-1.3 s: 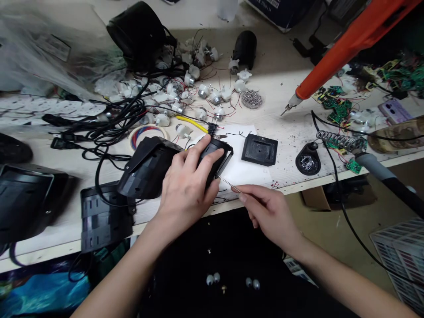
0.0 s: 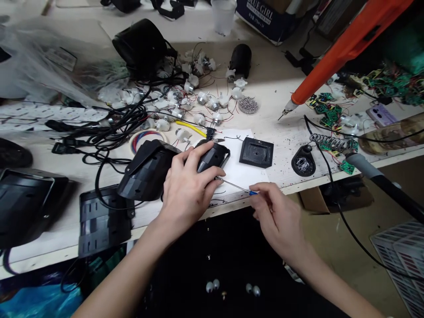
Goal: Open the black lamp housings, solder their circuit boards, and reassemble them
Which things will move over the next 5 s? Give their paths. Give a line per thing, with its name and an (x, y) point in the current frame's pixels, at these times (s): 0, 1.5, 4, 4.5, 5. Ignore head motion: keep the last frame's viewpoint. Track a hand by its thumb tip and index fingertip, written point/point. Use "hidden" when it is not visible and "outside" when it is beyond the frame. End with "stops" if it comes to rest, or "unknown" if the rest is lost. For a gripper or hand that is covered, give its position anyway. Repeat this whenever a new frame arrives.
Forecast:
black lamp housing: (213, 160) (211, 159) hidden (182, 13) outside
small blue-handled screwdriver: (245, 190) (226, 180) hidden hidden hidden
left hand: (218, 178)/(222, 175) (209, 176)/(219, 158) unknown
right hand: (255, 194)/(251, 198) (220, 177)/(221, 183) unknown

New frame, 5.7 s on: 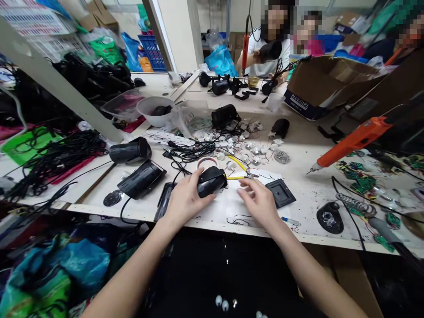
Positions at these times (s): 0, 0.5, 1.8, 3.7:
black lamp housing with power cord: (210, 181) (224, 185) (238, 199) (244, 203)
orange electric screwdriver: (351, 143) (351, 143) hidden (293, 191)
left hand: (214, 193)/(204, 169) (227, 184)/(222, 175) (242, 199)/(232, 185) (249, 198)/(241, 191)
right hand: (238, 189)/(235, 184) (245, 169)/(238, 168) unknown

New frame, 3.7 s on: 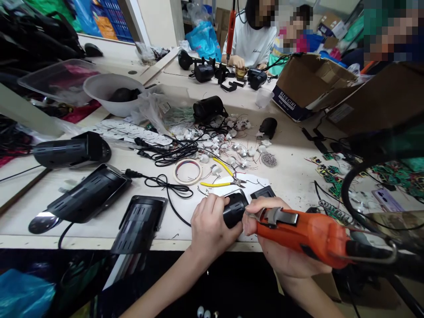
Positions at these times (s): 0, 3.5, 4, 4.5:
black lamp housing with power cord: (230, 210) (219, 215) (220, 217) (228, 217)
orange electric screwdriver: (301, 233) (266, 275) (285, 241) (330, 152)
left hand: (237, 213)/(228, 205) (218, 229)/(213, 208) (222, 232)/(214, 210) (221, 236)/(213, 199)
right hand: (270, 229)/(251, 210) (299, 299)/(217, 230) (336, 267)/(243, 211) unknown

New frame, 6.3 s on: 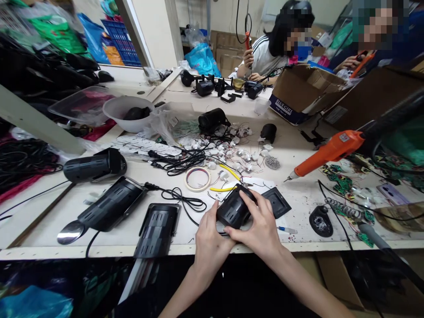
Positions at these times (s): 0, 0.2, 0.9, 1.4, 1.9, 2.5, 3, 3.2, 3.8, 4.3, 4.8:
black lamp housing with power cord: (234, 209) (234, 210) (234, 209) (234, 208) (233, 208) (228, 213) (226, 214) (229, 212) (232, 204) stops
curved black housing cover: (234, 207) (234, 207) (261, 177) (268, 168) stops
left hand: (226, 229)/(217, 202) (226, 229)/(219, 205) (233, 226)/(220, 204) (233, 225)/(219, 204) (235, 226)/(220, 204) (232, 229)/(219, 204) (233, 230)/(219, 209) (233, 228)/(218, 209) (226, 228)/(220, 208) (230, 226)/(221, 209) (231, 223)/(223, 215)
right hand: (229, 223)/(240, 192) (229, 223)/(241, 193) (252, 192)/(268, 166) (259, 176)/(271, 158) (245, 212)/(236, 209) (232, 208)/(226, 206) (228, 206)/(225, 210) (235, 209)/(229, 206) (233, 215)/(230, 221) (232, 214)/(228, 215) (238, 218)/(234, 219)

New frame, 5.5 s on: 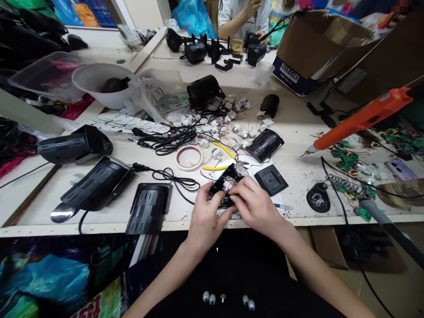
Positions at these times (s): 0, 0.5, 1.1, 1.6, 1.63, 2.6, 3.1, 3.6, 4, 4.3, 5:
black lamp housing with power cord: (226, 185) (228, 186) (234, 183) (239, 182) (238, 181) (231, 181) (231, 184) (234, 184) (238, 181) (238, 181) (231, 183)
small green circuit board: (226, 200) (227, 201) (233, 200) (245, 199) (245, 198) (243, 200) (244, 199) (242, 197) (239, 203) stops
left hand: (230, 204)/(226, 194) (230, 205)/(224, 196) (237, 205)/(238, 204) (241, 199)/(239, 197) (241, 198)/(238, 199) (226, 195)/(224, 196) (224, 180)/(220, 175) (229, 183)/(230, 183) (237, 185)/(242, 186) (241, 186)/(248, 182) (233, 179)/(236, 183)
right hand: (235, 194)/(229, 197) (241, 195)/(231, 197) (237, 203)/(239, 201) (255, 199)/(254, 191) (255, 198)/(253, 191) (251, 189)/(243, 190) (252, 189)/(243, 189) (253, 188)/(245, 187) (249, 187)/(244, 189) (256, 188)/(246, 187) (274, 183)/(268, 186)

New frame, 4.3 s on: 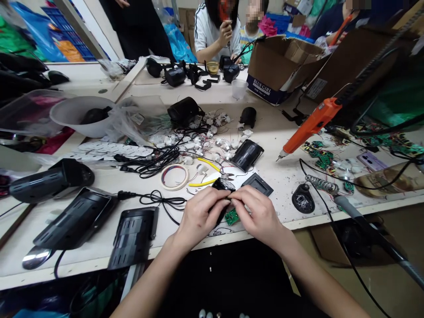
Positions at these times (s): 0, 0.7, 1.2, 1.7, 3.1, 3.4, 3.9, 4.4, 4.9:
black soldering iron stand with metal coil: (303, 199) (303, 199) (303, 199) (303, 199) (307, 198) (306, 198) (276, 195) (280, 193) (268, 192)
gray-handled soldering iron: (348, 208) (348, 208) (348, 208) (348, 208) (348, 208) (348, 208) (308, 200) (309, 198) (294, 198)
left hand: (225, 201)/(232, 195) (218, 195)/(221, 197) (224, 202)/(227, 203) (226, 203)/(228, 205) (232, 207)/(234, 207) (238, 206)/(239, 207) (240, 205)/(241, 206) (239, 204)/(240, 206) (236, 205)/(239, 206)
right hand: (238, 200)/(229, 201) (255, 193)/(251, 196) (256, 207)/(252, 208) (236, 202)/(228, 205) (295, 201)/(305, 194) (297, 197)/(313, 191) (271, 199)/(284, 189) (274, 199)/(284, 190) (262, 195)/(270, 192)

